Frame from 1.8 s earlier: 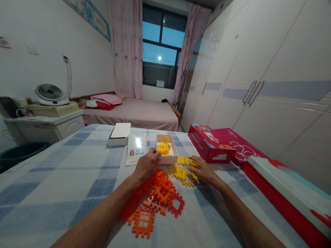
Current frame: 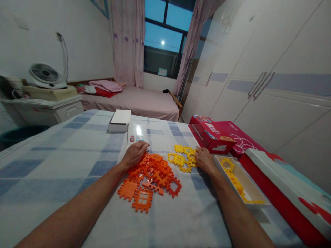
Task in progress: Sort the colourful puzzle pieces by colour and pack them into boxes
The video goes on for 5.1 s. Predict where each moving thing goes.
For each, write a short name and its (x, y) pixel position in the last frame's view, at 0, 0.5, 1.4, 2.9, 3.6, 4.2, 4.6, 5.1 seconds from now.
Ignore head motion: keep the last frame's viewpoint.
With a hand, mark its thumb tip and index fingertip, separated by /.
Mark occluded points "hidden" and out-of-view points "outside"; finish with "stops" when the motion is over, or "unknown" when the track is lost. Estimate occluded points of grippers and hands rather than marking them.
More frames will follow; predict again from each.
bunch of yellow puzzle pieces: (192, 159) (197, 156) (215, 156) (238, 185) hidden hidden hidden hidden
bunch of yellow puzzle pieces: (177, 161) (177, 161) (177, 161) (177, 161) (177, 161) (175, 158) (182, 151) (231, 170)
right hand: (196, 154)/(195, 149) (202, 149)/(201, 146) (209, 156)/(212, 151) (246, 182)/(245, 184) (176, 163)/(180, 159) (174, 157)/(176, 156) (186, 151)/(188, 146) (235, 160)/(234, 156)

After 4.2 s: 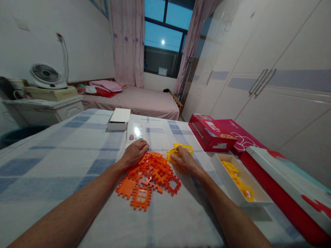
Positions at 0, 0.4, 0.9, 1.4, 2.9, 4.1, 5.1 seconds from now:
bunch of yellow puzzle pieces: (174, 156) (182, 149) (232, 168) hidden hidden hidden hidden
bunch of yellow puzzle pieces: (185, 148) (185, 148) (185, 148) (185, 148) (188, 148) (245, 183) (243, 177)
left hand: (148, 145)/(149, 150) (149, 146)/(149, 150) (149, 146)/(149, 150) (148, 146)/(149, 150) (148, 146)/(149, 151) (149, 147)/(149, 151) (126, 121)/(117, 115)
right hand: (173, 155)/(175, 154) (185, 149)/(187, 143) (235, 158)/(234, 154) (208, 161)/(205, 158) (190, 150)/(191, 150) (245, 180)/(238, 177) (183, 163)/(181, 158)

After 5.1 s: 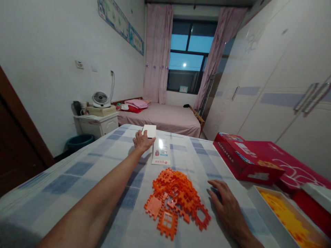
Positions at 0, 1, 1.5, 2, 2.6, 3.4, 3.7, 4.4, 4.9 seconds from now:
glossy printed card: (162, 152) (180, 145) (283, 181) (290, 215) (315, 223) outside outside (329, 230) outside
red shoebox with white and teal lid: (315, 203) (315, 203) (315, 203) (315, 203) (315, 203) outside outside outside outside
left hand: (154, 137)/(147, 131) (177, 143)/(173, 129) (256, 235)/(255, 187) (222, 238)/(239, 232) (216, 235)/(232, 235) (217, 235)/(230, 240) (215, 234)/(229, 240) (214, 233)/(227, 239) (219, 245)/(233, 247)
right hand: (211, 190)/(208, 183) (214, 180)/(216, 166) (262, 195)/(287, 174) (272, 210)/(299, 208) (292, 215)/(318, 218) unknown

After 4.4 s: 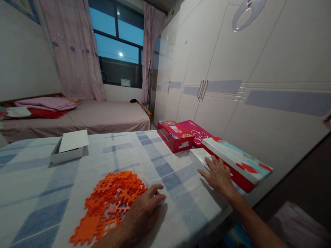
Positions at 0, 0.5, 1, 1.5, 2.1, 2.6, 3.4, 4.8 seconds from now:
white cardboard box: (68, 152) (68, 152) (68, 152) (75, 149) (176, 176) (178, 182) (193, 169) (192, 170)
plain white card lid: (73, 141) (73, 141) (73, 141) (75, 137) (180, 167) (159, 176) (92, 160) (95, 160)
left hand: (157, 205)/(165, 202) (159, 211)/(168, 205) (91, 150)/(83, 141) (79, 155)/(80, 151) (181, 193)/(182, 192) (150, 159)/(149, 154) (82, 163)/(79, 158) (81, 163)/(81, 158)
right hand: (202, 169)/(207, 159) (207, 165)/(209, 155) (169, 161)/(169, 152) (169, 164)/(167, 155) (188, 167)/(186, 166) (179, 177)/(172, 172) (198, 177)/(198, 177) (122, 188)/(117, 174)

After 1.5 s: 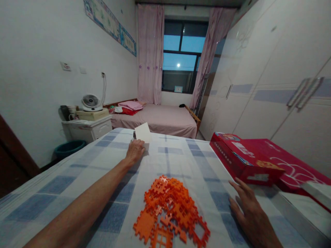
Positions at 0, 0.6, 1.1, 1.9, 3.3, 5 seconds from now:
white cardboard box: (142, 143) (256, 232) outside (291, 235) (291, 239) (291, 239)
plain white card lid: (143, 133) (265, 220) (232, 220) (151, 156) stops
bunch of orange puzzle pieces: (177, 198) (177, 198) (177, 198) (177, 198) (173, 193) (293, 213)
left hand: (143, 148)/(144, 145) outside (220, 189)/(212, 176) (144, 156)/(143, 151) stops
right hand: (230, 195)/(228, 181) (284, 229)/(272, 221) outside/(253, 223) outside (173, 198)/(169, 180) (298, 207)/(287, 189)

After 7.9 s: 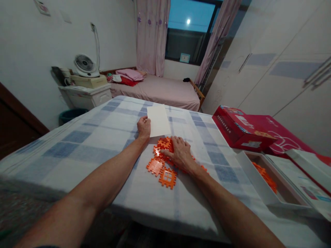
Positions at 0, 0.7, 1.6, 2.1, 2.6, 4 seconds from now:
bunch of orange puzzle pieces: (165, 147) (175, 143) (172, 145) (172, 149) (204, 132) (272, 181)
right hand: (162, 150)/(169, 138) (179, 145)/(179, 141) (170, 147)/(171, 140) (173, 148)/(171, 142) (198, 132)/(199, 128) (215, 181)/(213, 172)

